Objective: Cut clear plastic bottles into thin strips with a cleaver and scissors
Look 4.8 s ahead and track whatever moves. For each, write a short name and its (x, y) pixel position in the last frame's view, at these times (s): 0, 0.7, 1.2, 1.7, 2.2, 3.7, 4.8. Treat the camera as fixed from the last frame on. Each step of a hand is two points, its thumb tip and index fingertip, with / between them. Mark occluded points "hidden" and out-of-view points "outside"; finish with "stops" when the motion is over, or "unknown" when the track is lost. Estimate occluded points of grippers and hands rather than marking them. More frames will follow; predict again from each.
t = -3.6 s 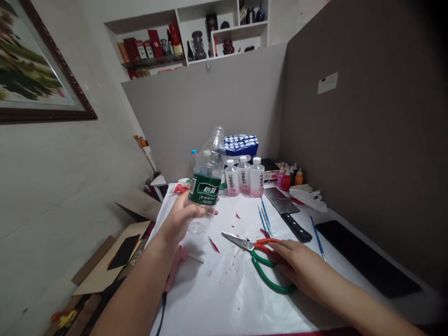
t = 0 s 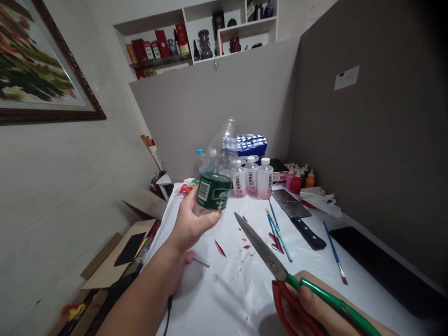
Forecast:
clear ribbed plastic bottle: (218, 178) (220, 186) (251, 216) (248, 229) (249, 228) (243, 217) (215, 199)
red and green handled scissors: (287, 280) (263, 267) stops
green plastic bottle label: (214, 191) (218, 192) (251, 219) (248, 226) (246, 223) (261, 221) hidden
left hand: (223, 210)/(217, 190) (220, 200)/(222, 194) (257, 231)/(247, 225) (243, 232)/(235, 243) (228, 217)/(225, 229) (245, 237)/(240, 235) (218, 210)/(212, 213)
right hand: (287, 291)/(288, 310) (259, 269)/(254, 232) (249, 243)/(251, 217) (249, 248)/(252, 220) (256, 243)/(246, 227) (268, 231)/(267, 226) unknown

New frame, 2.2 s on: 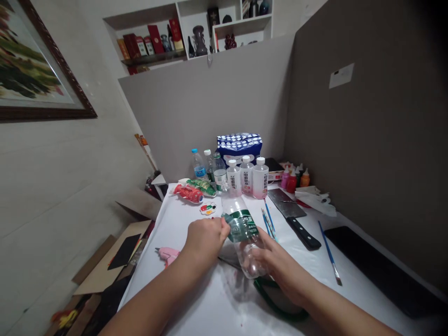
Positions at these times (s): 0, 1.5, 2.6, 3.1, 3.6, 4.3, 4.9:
clear ribbed plastic bottle: (243, 231) (236, 220) (208, 202) (223, 200) (233, 216) (236, 242) (234, 246)
green plastic bottle label: (240, 226) (256, 224) hidden hidden hidden hidden hidden
left hand: (222, 220)/(219, 232) (239, 242)/(234, 239) (211, 213)/(205, 216) (217, 224)/(207, 213) (229, 240)/(215, 215) (229, 268)/(222, 242) (219, 282)/(213, 243)
right hand: (250, 248)/(241, 230) (262, 235)/(261, 229) unknown

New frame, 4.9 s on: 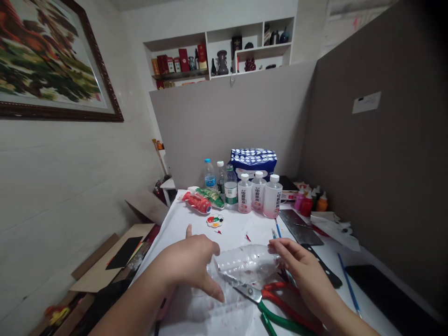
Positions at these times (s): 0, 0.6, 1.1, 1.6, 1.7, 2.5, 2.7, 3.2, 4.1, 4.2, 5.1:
clear ribbed plastic bottle: (243, 266) (237, 258) (235, 255) (231, 249) (233, 249) (227, 245) (209, 240) (196, 229) (220, 217) (223, 207) (227, 193)
red and green handled scissors: (267, 300) (267, 300) (267, 300) (267, 300) (267, 300) (267, 300) (265, 300) (273, 249) (266, 239) stops
left hand: (225, 304)/(220, 258) (214, 295)/(215, 251) (211, 283)/(215, 246) (201, 269)/(208, 236) (199, 266)/(208, 234) (218, 264)/(223, 245) (213, 248)/(215, 227) (214, 225)/(202, 218) (222, 250)/(212, 224) (218, 249)/(208, 227) (202, 241)/(195, 227)
right hand: (274, 241)/(270, 245) (274, 241)/(285, 249) (277, 241)/(268, 245) (275, 241)/(268, 242) (277, 239)/(270, 241) (275, 250)/(268, 245) (291, 317)/(275, 298) (295, 274)/(275, 248) (230, 196)/(233, 191) (228, 190)/(234, 182) (225, 182)/(227, 176)

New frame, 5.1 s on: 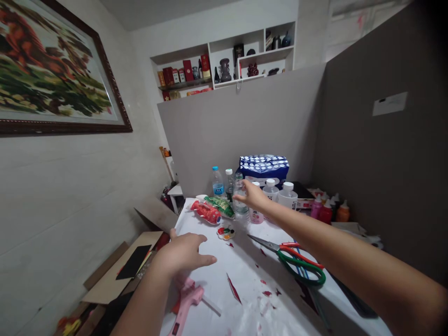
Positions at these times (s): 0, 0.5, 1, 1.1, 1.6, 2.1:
clear bottle with green and white label: (239, 191) (239, 191) (240, 189) (241, 183) (206, 143) (207, 211)
left hand: (216, 258)/(207, 240) (216, 264)/(209, 243) (215, 264)/(209, 242) (215, 263)/(208, 242) (219, 258)/(222, 225) (224, 237)/(236, 217)
right hand: (236, 191)/(238, 185) (234, 174)/(234, 171) (235, 172)/(234, 169) (235, 164)/(235, 161) (252, 140)/(253, 134) (239, 271)/(249, 256)

